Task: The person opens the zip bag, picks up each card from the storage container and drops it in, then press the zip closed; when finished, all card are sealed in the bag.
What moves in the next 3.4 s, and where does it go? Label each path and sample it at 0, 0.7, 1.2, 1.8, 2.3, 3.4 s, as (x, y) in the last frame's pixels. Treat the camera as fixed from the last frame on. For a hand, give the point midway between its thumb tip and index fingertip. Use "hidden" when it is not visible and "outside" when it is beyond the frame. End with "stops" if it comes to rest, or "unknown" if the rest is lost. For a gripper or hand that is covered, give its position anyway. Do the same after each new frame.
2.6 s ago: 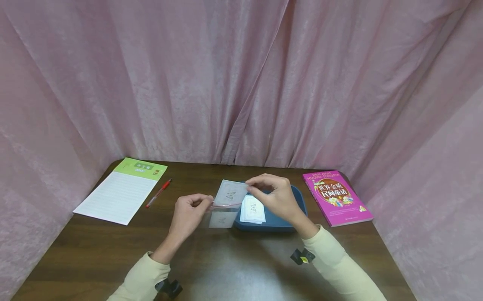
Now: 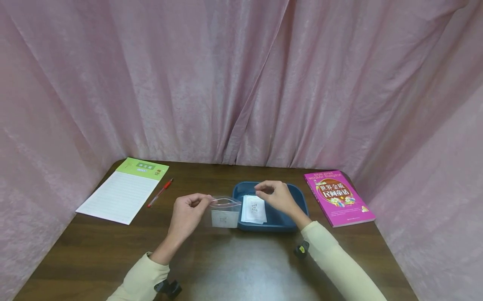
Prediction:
right hand: (253, 190) (256, 196) (257, 198) (257, 201) (259, 202) (267, 191)

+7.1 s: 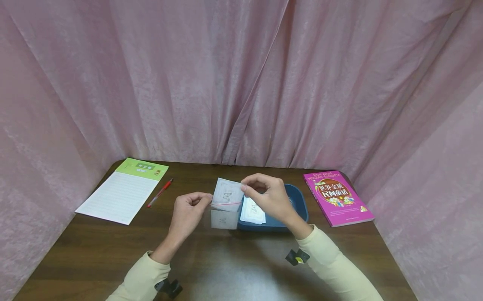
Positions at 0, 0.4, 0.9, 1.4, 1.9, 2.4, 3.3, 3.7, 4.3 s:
white paper card: (228, 196) (226, 203) (225, 209) hidden hidden hidden hidden hidden hidden
right hand: (240, 187) (237, 191) (235, 194) (235, 196) (248, 192) (256, 190) (256, 197) (257, 199) (257, 202)

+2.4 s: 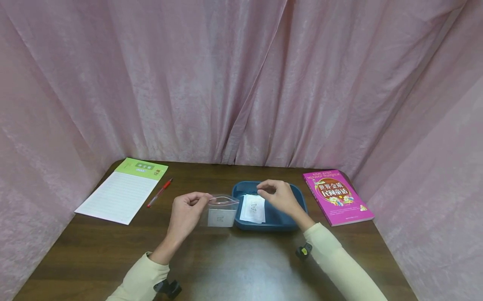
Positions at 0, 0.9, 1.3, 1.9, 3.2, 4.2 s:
white paper card: (254, 208) (254, 208) (254, 208) (254, 208) (257, 205) (258, 192)
right hand: (256, 189) (255, 197) (257, 199) (257, 202) (263, 191) (267, 180)

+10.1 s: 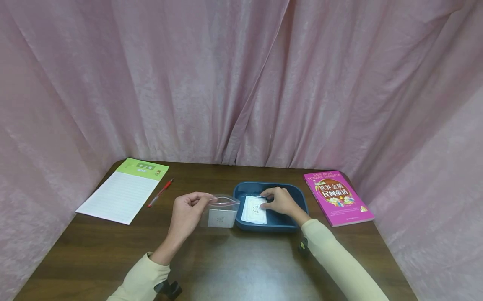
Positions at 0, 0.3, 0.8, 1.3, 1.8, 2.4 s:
white paper card: (256, 210) (256, 210) (256, 209) (257, 208) (258, 205) (261, 199)
right hand: (258, 200) (257, 202) (258, 202) (258, 202) (265, 192) (267, 186)

